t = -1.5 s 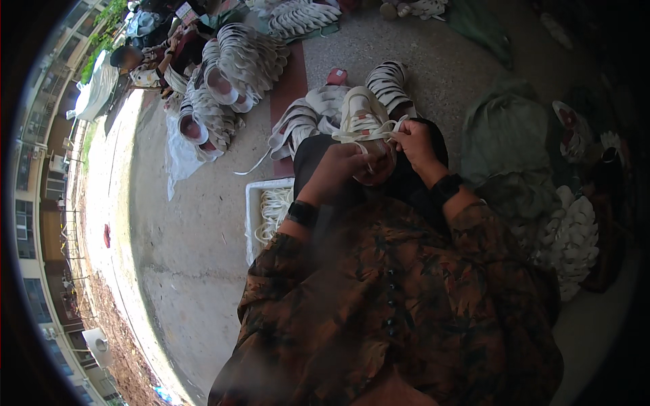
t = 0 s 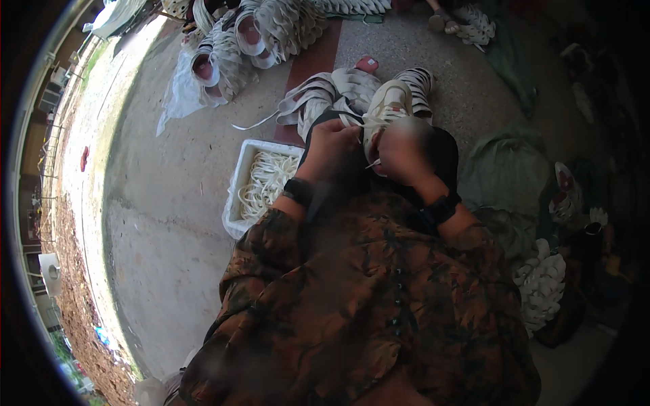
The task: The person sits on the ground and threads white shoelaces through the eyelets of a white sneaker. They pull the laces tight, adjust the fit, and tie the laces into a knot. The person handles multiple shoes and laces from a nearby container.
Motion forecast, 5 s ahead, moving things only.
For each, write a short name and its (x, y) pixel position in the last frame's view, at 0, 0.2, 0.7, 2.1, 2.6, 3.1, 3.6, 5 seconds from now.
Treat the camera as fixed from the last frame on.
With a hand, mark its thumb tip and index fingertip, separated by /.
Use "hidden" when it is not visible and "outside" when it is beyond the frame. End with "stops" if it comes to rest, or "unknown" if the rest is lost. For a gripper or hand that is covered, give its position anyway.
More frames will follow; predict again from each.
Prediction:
stack of laced white sneaker uppers: (387, 120) (382, 116) (389, 114) (383, 124) (393, 123) (410, 128) (424, 136) (461, 229)
white shoelace: (376, 122) (383, 122) (395, 119) (391, 123) (423, 110) (446, 118) (445, 138) (457, 238)
left hand: (357, 131)/(357, 134) (366, 128)/(366, 123) (381, 140)/(377, 133) (358, 129)/(360, 129) (362, 127)/(364, 132) (366, 130)/(374, 127) (367, 129)/(385, 129) (402, 161)/(399, 163)
right hand: (383, 145)/(382, 144) (380, 145)/(374, 141) (382, 139)/(377, 132) (386, 172)/(379, 151) (421, 163)/(421, 150) (441, 180)/(436, 148) (420, 182)/(429, 156) (425, 242)/(437, 236)

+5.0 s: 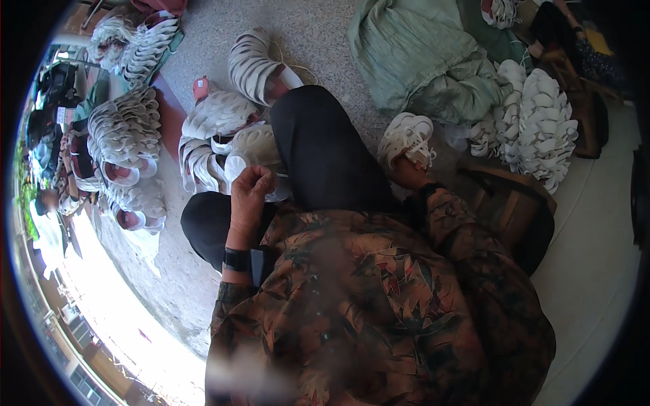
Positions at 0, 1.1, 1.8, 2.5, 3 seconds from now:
stack of laced white sneaker uppers: (406, 142) (359, 122) (359, 122) (359, 122) hidden
stack of unlaced white sneaker uppers: (260, 74) (260, 74) (265, 77) (194, 29) (212, 152)
left hand: (270, 175)/(271, 178) (225, 164)/(225, 165) (235, 164)/(233, 162) (201, 130)/(198, 127) (207, 196)/(203, 164)
right hand: (389, 173)/(397, 155) (294, 69)/(268, 46) (269, 68)/(261, 64) (233, 9)/(205, 4) (260, 120)/(240, 106)

